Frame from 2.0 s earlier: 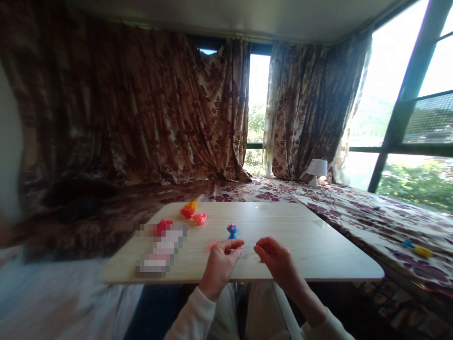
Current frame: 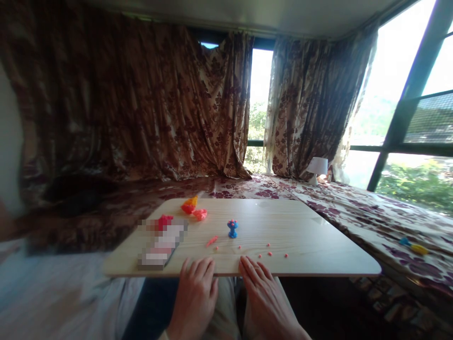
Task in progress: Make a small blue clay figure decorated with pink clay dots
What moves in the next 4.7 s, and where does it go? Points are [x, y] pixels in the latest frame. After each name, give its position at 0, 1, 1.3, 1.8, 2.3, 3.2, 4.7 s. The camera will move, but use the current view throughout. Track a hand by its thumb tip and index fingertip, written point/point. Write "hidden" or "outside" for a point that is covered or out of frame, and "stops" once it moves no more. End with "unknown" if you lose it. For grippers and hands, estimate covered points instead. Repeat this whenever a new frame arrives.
left hand: [214, 278]/[221, 263] [207, 276]/[212, 260] [206, 275]/[214, 261] [206, 258]/[209, 263] [203, 259]/[210, 261] [210, 262]/[214, 266] [215, 275]/[220, 262]
right hand: [260, 291]/[237, 265] [258, 283]/[243, 263] [252, 269]/[243, 274] [245, 259]/[242, 269] [248, 264]/[242, 269] [253, 286]/[237, 267] [255, 293]/[236, 267]

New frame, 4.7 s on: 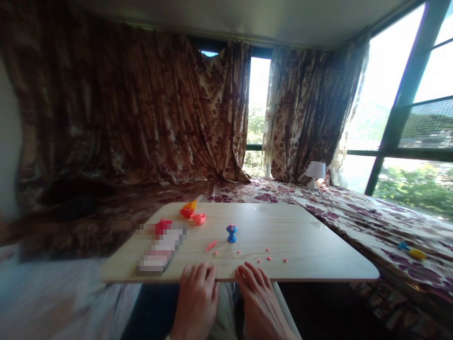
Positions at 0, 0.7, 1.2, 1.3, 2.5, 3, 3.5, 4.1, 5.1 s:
left hand: [213, 281]/[219, 268] [210, 278]/[215, 267] [210, 279]/[215, 266] [208, 279]/[213, 266] [200, 276]/[205, 278] [221, 248]/[222, 253] [220, 247]/[222, 252] [219, 248]/[224, 247] [220, 249]/[220, 256]
right hand: [254, 300]/[235, 272] [254, 296]/[235, 272] [254, 295]/[235, 272] [256, 293]/[237, 271] [243, 276]/[240, 284] [245, 247]/[238, 248] [243, 250]/[236, 249] [244, 251]/[235, 250] [238, 249]/[237, 256]

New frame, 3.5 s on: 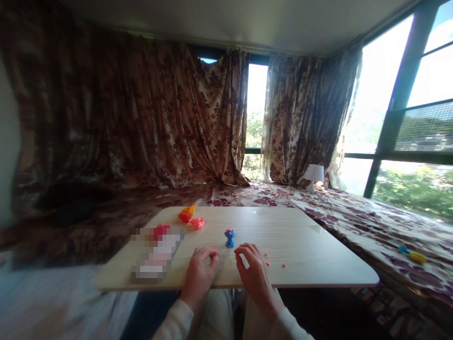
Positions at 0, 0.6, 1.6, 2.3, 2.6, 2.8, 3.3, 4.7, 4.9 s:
tiny pink clay ball: hidden hidden hidden [243, 248] [246, 247] [248, 247] [253, 246] stops
small pinch of pink clay: hidden hidden hidden hidden hidden [219, 247] [228, 250] [235, 262] [233, 262]
left hand: [218, 253]/[220, 257] [217, 254]/[222, 252] [218, 254]/[217, 262] [215, 256]/[219, 254] [217, 251]/[219, 253] [219, 248]/[221, 246] [229, 250]/[230, 247] [237, 262]/[240, 264] [237, 262]/[238, 265]
right hand: [241, 255]/[234, 254] [242, 257]/[233, 255] [236, 255]/[235, 261] [246, 250]/[241, 250] [256, 241]/[249, 242] [254, 246]/[245, 242] [237, 254]/[226, 247] [239, 265]/[232, 267] [239, 266]/[232, 267]

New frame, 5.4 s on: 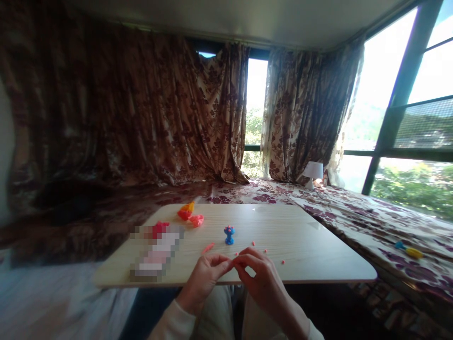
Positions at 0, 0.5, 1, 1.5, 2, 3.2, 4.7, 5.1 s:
left hand: [235, 261]/[234, 267] [227, 258]/[227, 264] [222, 264]/[226, 273] [215, 283]/[225, 278] [219, 287]/[226, 273] [225, 288]/[228, 272] [217, 258]/[218, 263] [219, 251]/[220, 261]
right hand: [237, 264]/[233, 269] [246, 261]/[243, 266] [243, 269]/[235, 277] [247, 274]/[240, 285] [248, 289]/[232, 274] [248, 291]/[235, 273] [249, 254]/[244, 256] [246, 249]/[245, 259]

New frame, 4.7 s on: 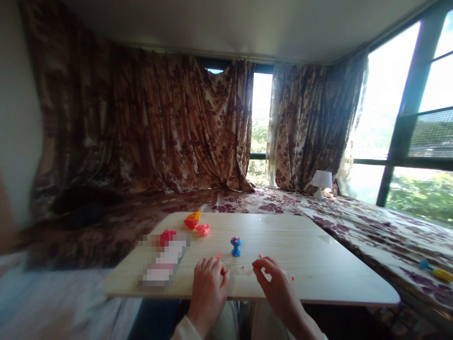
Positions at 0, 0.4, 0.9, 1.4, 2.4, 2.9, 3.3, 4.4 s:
tiny pink clay ball: [253, 265] [252, 265] [252, 258] [255, 256] hidden hidden hidden hidden
small pinch of pink clay: hidden hidden [230, 266] [232, 261] [236, 257] [239, 255] hidden hidden
left hand: [224, 271]/[226, 276] [227, 263]/[227, 274] [228, 267]/[230, 270] [229, 263]/[235, 264] [237, 257]/[238, 260] [242, 254]/[242, 258] [231, 244]/[240, 248] [229, 238]/[237, 238]
right hand: [257, 267]/[252, 270] [254, 262]/[254, 273] [257, 261]/[249, 260] [256, 255]/[253, 261] [260, 257]/[250, 257] [255, 278]/[236, 253] [250, 273]/[235, 252] [245, 243]/[240, 243]

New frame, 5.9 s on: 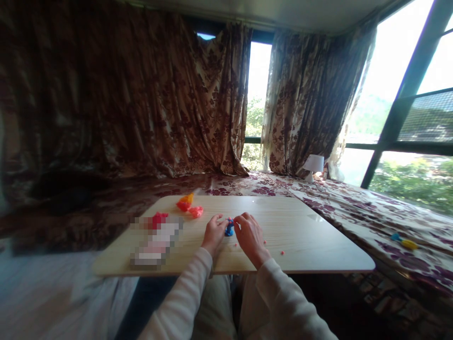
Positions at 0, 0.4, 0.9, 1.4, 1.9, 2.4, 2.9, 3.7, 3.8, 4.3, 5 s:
left hand: [232, 219]/[225, 214] [232, 220]/[225, 214] [231, 220]/[225, 215] [229, 219]/[224, 215] [226, 226]/[224, 215] [228, 227]/[225, 211] [227, 232]/[224, 211] [222, 239]/[227, 236] [225, 241]/[228, 240] [225, 245]/[230, 246] [224, 244]/[229, 245]
right hand: [236, 221]/[234, 225] [236, 223]/[234, 228] [238, 234]/[230, 221] [241, 233]/[231, 224] [257, 231]/[248, 221] [260, 236]/[252, 230] [259, 228]/[252, 226] [238, 241]/[233, 242] [235, 243]/[228, 241] [232, 240]/[228, 242] [235, 239]/[232, 241]

